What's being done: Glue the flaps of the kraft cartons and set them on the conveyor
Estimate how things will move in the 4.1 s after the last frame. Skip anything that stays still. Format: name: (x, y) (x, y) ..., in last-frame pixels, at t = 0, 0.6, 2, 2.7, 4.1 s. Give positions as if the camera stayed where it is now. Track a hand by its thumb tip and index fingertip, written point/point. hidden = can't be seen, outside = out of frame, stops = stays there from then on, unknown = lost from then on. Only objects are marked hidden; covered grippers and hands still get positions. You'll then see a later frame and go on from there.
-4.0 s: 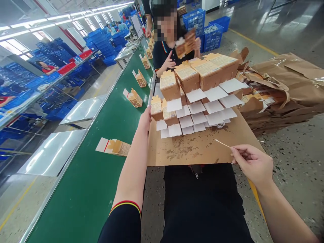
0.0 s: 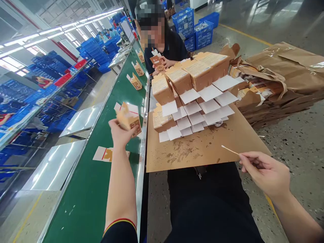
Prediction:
cotton swab: hidden (223, 122) (189, 155) (204, 154) (221, 149)
kraft carton: (129, 120) (147, 161) (160, 152) (169, 153) (125, 117)
left hand: (136, 128)/(121, 120) (130, 168)/(144, 150) (167, 153)/(156, 148) (181, 158)/(164, 151) unknown

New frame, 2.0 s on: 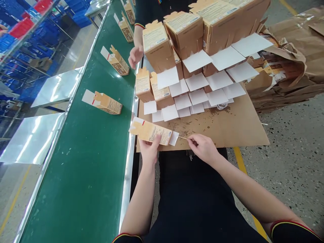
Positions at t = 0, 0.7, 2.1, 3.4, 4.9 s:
cotton swab: (184, 138) (200, 138) (221, 135) (182, 141) (217, 130)
kraft carton: (153, 132) (163, 134) (108, 85) stops
kraft carton: (144, 84) (144, 84) hidden (150, 130) (76, 154)
left hand: (160, 134)/(149, 128) (175, 140)/(157, 131) unknown
right hand: (189, 140)/(188, 145) (206, 140)/(205, 145) (230, 139)/(226, 143) (190, 144)/(190, 148) (223, 134)/(224, 136)

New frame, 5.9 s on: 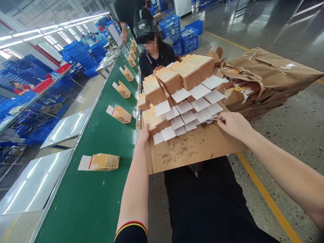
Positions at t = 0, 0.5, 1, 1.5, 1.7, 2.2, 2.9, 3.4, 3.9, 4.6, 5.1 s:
cotton swab: (215, 118) (216, 121) (177, 164) (190, 154) (195, 158) (194, 160) (189, 158) (222, 146) (222, 130) (218, 120) (181, 164)
kraft carton: (150, 120) (146, 153) (153, 151) (161, 155) (162, 154) (107, 166) (104, 164) (107, 147) stops
kraft carton: (161, 121) (161, 121) (161, 121) (161, 121) (161, 121) (161, 121) (161, 121) (161, 121) (159, 120) (151, 150) (153, 150)
left hand: (149, 122)/(148, 123) (148, 155)/(142, 147) (159, 156)/(150, 149) (170, 162)/(154, 154) (171, 162)/(153, 154) (125, 163)/(103, 167) (118, 161)/(102, 165) (114, 159)/(100, 158) (157, 118)/(159, 121) (163, 154)/(155, 147) (164, 155)/(155, 150)
right hand: (220, 121)/(222, 125) (220, 124)/(220, 126) (183, 164)/(183, 171) (197, 156)/(196, 160) (201, 159)/(202, 164) (200, 161)/(202, 166) (194, 159)/(197, 163) (227, 149)/(230, 152) (230, 135)/(229, 136) (224, 122)/(223, 124) (186, 164)/(187, 169)

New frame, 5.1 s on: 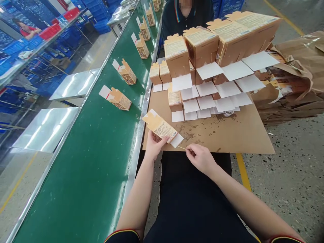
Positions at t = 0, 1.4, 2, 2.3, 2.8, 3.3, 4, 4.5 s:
cotton swab: (182, 148) (207, 141) (234, 143) (227, 142) (236, 113) (236, 112) (184, 145) (203, 140)
kraft carton: (161, 128) (109, 131) (112, 120) stops
kraft carton: (175, 99) (175, 99) (175, 99) (168, 106) (155, 121) (165, 124) (167, 122) (171, 129)
left hand: (168, 136)/(159, 129) (128, 135)/(104, 135) (145, 133)/(136, 130) unknown
right hand: (187, 150)/(187, 154) (214, 144)/(214, 148) (241, 148)/(238, 150) (236, 146)/(232, 150) (240, 117)/(242, 122) (239, 112)/(243, 118) (191, 147)/(190, 152) (210, 145)/(208, 148)

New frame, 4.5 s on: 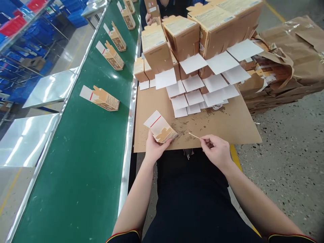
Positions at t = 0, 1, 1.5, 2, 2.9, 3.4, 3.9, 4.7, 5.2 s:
cotton swab: (194, 136) (198, 133) (212, 136) (205, 139) (224, 108) (223, 105) (224, 107) (174, 139) (189, 141)
kraft carton: (161, 129) (83, 148) (104, 56) stops
kraft carton: (156, 49) (156, 49) (156, 49) (155, 50) (138, 73) (136, 115) (147, 125) (150, 126) (154, 131)
left hand: (172, 139)/(160, 128) (106, 142)/(85, 144) (67, 132)/(55, 127) (146, 38)/(149, 47) (130, 78)/(133, 71) (140, 124)/(137, 110) (154, 133)/(147, 124) (158, 136)/(150, 125) (162, 143)/(154, 132)
right hand: (202, 140)/(200, 144) (205, 136)/(204, 140) (220, 139)/(217, 144) (213, 144)/(211, 149) (227, 111)/(228, 115) (227, 108)/(225, 113) (229, 111)/(227, 115) (180, 142)/(179, 147) (196, 144)/(195, 148)

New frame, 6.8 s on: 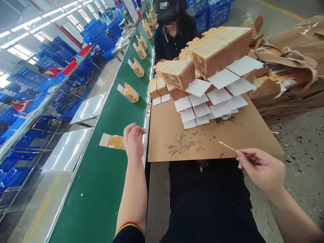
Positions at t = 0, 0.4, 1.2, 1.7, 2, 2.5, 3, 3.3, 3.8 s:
cotton swab: (228, 146) (236, 147) (231, 115) (240, 115) (218, 139) (182, 157) (194, 153) (201, 155) (204, 155)
kraft carton: (177, 73) (177, 75) (160, 140) (159, 140) (159, 140) (160, 141) (163, 146) (164, 147) (164, 148)
left hand: (134, 128)/(134, 126) (184, 90)/(174, 68) (159, 157)/(155, 146) unknown
right hand: (236, 151)/(237, 155) (244, 153)/(243, 157) (236, 118)/(238, 123) (246, 120)/(245, 121) (225, 144)/(224, 145) (189, 159)/(188, 165) (202, 156)/(200, 163) (210, 159)/(208, 164) (213, 158)/(212, 164)

